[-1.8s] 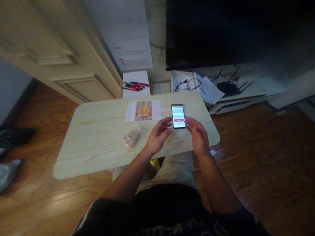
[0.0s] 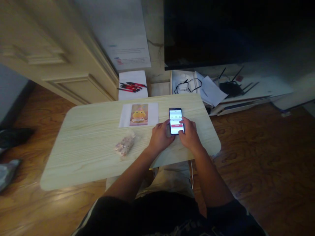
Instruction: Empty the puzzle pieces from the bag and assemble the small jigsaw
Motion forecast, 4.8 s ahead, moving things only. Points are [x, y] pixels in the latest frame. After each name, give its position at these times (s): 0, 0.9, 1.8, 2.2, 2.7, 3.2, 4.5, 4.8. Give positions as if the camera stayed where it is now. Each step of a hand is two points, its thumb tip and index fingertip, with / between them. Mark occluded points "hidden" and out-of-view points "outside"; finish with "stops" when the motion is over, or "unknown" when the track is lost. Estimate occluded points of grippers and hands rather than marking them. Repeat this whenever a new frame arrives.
small clear plastic bag: [125, 145] [125, 145] [125, 145] [125, 145] [131, 144] [123, 144] [137, 134] [135, 135]
bunch of small jigsaw pieces: [125, 146] [125, 146] [124, 148] [124, 148] [129, 146] [119, 147] [136, 138] [135, 141]
left hand: [174, 136]/[172, 120] [152, 139]/[147, 122] [132, 138]/[130, 129] [130, 151]/[124, 131] [130, 153]/[126, 138] [110, 153]/[120, 137] [134, 139]/[135, 130] [131, 138]/[132, 133]
right hand: [182, 131]/[181, 117] [161, 134]/[156, 121] [143, 135]/[144, 126] [133, 146]/[126, 134] [139, 152]/[132, 140] [126, 151]/[120, 137] [141, 137]/[142, 134] [137, 137]/[139, 135]

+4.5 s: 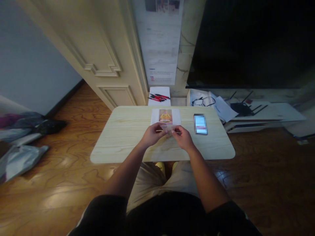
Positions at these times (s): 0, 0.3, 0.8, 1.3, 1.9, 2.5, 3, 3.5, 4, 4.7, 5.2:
small clear plastic bag: [167, 130] [167, 130] [168, 130] [167, 130] [167, 130] [167, 130] [167, 128] [152, 134] [131, 135] stops
bunch of small jigsaw pieces: [167, 132] [168, 133] [168, 132] [166, 140] [167, 142] [165, 141] [165, 141] [165, 141] [165, 141] [166, 140] [166, 138]
left hand: [168, 131]/[166, 126] [167, 129]/[165, 127] [167, 129]/[164, 128] [167, 128]/[163, 129] [167, 131]/[164, 133] [168, 131]/[166, 132] [168, 131]/[163, 131] [149, 132]/[146, 129] [128, 136]/[122, 129] [160, 155]/[162, 150] [165, 144]/[167, 134]
right hand: [172, 131]/[171, 130] [172, 129]/[171, 129] [171, 129]/[171, 129] [169, 131]/[170, 129] [170, 130]/[170, 128] [171, 131]/[171, 131] [172, 130]/[172, 130] [159, 133]/[159, 126] [145, 140]/[142, 138] [163, 155]/[163, 154] [169, 143]/[166, 135]

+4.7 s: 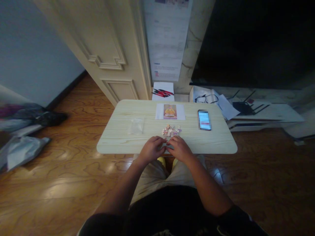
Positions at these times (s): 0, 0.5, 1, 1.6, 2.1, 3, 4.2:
left hand: [164, 148]/[167, 143] [170, 137]/[172, 128] [170, 129]/[171, 128] [171, 134]/[171, 127] [172, 128]/[172, 126] [170, 130]/[172, 129] [170, 126]/[168, 120]
right hand: [168, 148]/[168, 146] [173, 136]/[171, 129] [176, 130]/[174, 127] [173, 134]/[172, 126] [179, 128]/[176, 125] [177, 130]/[175, 129] [178, 125]/[177, 121]

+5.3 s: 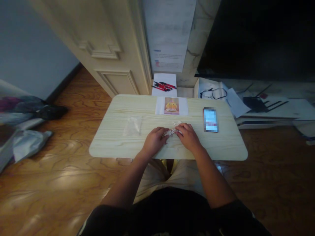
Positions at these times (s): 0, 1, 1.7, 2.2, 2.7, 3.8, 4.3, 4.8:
bunch of small jigsaw pieces: [173, 132] [169, 136] [168, 136] [167, 136] [166, 135] [167, 134] stops
left hand: [168, 136]/[169, 131] [154, 132]/[156, 130] [158, 136]/[160, 132] [160, 130]/[161, 124] [158, 128]/[162, 126] [163, 138]/[164, 136] [164, 139]/[166, 134] [162, 133]/[164, 132]
right hand: [177, 132]/[174, 129] [166, 135]/[164, 135] [167, 137]/[166, 134] [166, 130]/[164, 130] [169, 134]/[167, 130] [168, 129]/[164, 130] [170, 127]/[168, 126] [167, 124]/[166, 123]

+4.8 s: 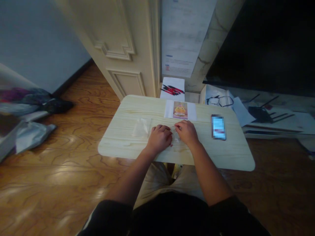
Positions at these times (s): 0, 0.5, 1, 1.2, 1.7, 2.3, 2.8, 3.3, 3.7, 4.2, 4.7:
left hand: [170, 137]/[172, 135] [164, 129]/[165, 130] [170, 130]/[171, 124] [169, 130]/[170, 128] [168, 134]/[169, 130] [170, 135]/[170, 130] [171, 135]/[172, 129] [172, 137]/[172, 131] [168, 140]/[169, 135] [176, 146]/[178, 139] [176, 148]/[177, 142]
right hand: [176, 128]/[174, 127] [178, 132]/[178, 130] [180, 125]/[178, 124] [180, 125]/[178, 124] [172, 126]/[171, 126] [177, 126]/[177, 124] [176, 130]/[174, 129] [177, 139]/[177, 138] [177, 139]/[176, 139] [182, 139]/[179, 137] [184, 138]/[182, 135]

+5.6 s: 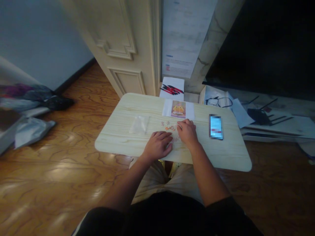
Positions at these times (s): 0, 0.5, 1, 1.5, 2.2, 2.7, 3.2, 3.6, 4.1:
bunch of small jigsaw pieces: [175, 133] [177, 136] [176, 136] [182, 137] [183, 136] [185, 136] stops
left hand: [171, 145]/[174, 140] [175, 145]/[174, 132] [175, 144]/[172, 131] [181, 143]/[180, 130] [181, 140]/[180, 130] [182, 140]/[181, 131] [182, 139]/[180, 130] [181, 137]/[180, 129] [184, 133]/[182, 133]
right hand: [179, 126]/[177, 124] [180, 127]/[179, 126] [181, 126]/[180, 124] [188, 128]/[185, 125] [190, 127]/[187, 124] [190, 128]/[188, 127] [187, 132]/[185, 132] [195, 130]/[193, 130] [189, 135]/[187, 133]

